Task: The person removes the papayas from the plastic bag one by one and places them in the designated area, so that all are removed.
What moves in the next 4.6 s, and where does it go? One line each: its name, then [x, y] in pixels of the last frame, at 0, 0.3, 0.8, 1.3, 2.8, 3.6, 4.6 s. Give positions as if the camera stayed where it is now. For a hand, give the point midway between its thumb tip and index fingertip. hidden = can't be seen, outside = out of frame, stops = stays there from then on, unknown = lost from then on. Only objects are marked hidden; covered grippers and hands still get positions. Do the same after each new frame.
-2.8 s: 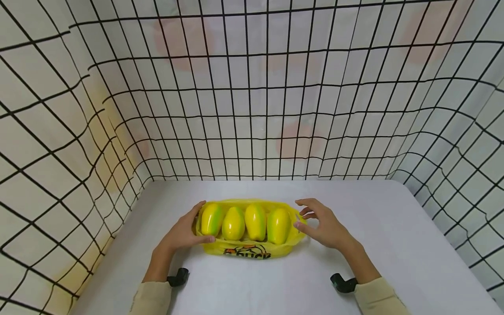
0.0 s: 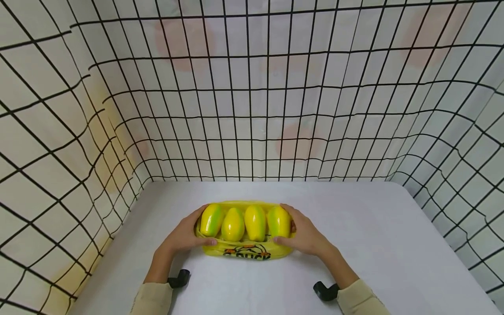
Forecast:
yellow-green papaya: [279, 223] [282, 222] [293, 219] [304, 218] [314, 222] [312, 223] [316, 223]
right hand: [280, 221] [284, 220] [295, 218] [306, 216] [316, 219] [314, 220] [321, 211]

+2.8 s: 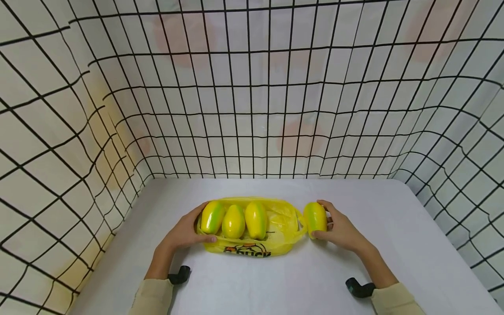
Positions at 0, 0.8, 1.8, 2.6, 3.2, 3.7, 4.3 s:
right hand: [316, 217] [315, 217] [322, 209] [317, 202] [302, 202] [287, 206] [271, 208]

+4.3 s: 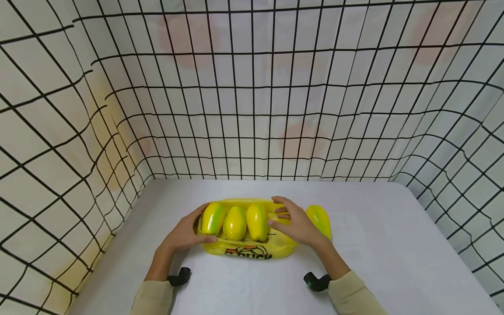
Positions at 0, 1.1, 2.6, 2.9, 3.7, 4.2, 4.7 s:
yellow-green papaya: [257, 222] [258, 221] [272, 215] [279, 214] [306, 209] [319, 210] [335, 209]
right hand: [273, 209] [257, 216] [273, 210] [280, 208] [307, 204] [322, 204] [336, 202]

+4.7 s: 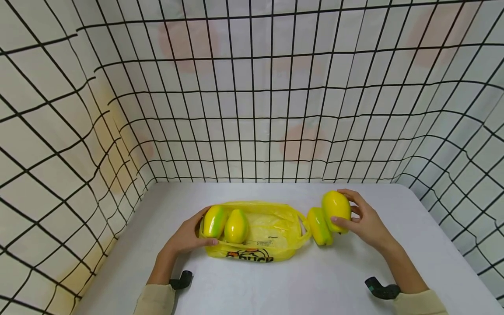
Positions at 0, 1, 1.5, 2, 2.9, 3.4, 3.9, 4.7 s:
yellow-green papaya: [336, 211] [348, 223] [345, 225] stops
right hand: [337, 204] [348, 213] [346, 216] [344, 217] [343, 216] [345, 214] [351, 208] [347, 202]

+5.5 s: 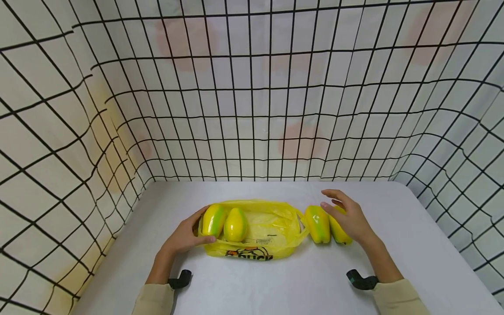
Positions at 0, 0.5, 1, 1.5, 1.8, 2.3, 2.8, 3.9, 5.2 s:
right hand: [326, 199] [315, 198] [300, 199] [283, 203] [276, 204] [262, 209] [253, 213] [242, 217] [245, 217]

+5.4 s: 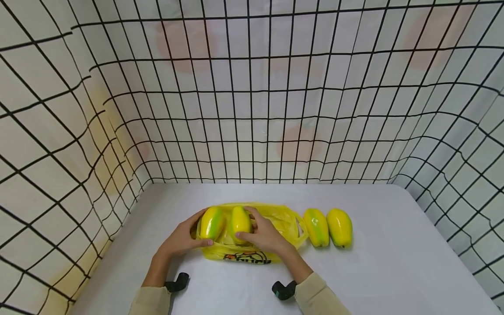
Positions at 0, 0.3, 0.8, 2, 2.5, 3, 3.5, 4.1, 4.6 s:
yellow-green papaya: [241, 225] [241, 226] [250, 223] [269, 218] [279, 216] [297, 210] [318, 205] [341, 204] [353, 207]
right hand: [244, 219] [242, 222] [252, 217] [272, 214] [283, 212] [302, 207] [324, 202] [344, 200] [357, 201]

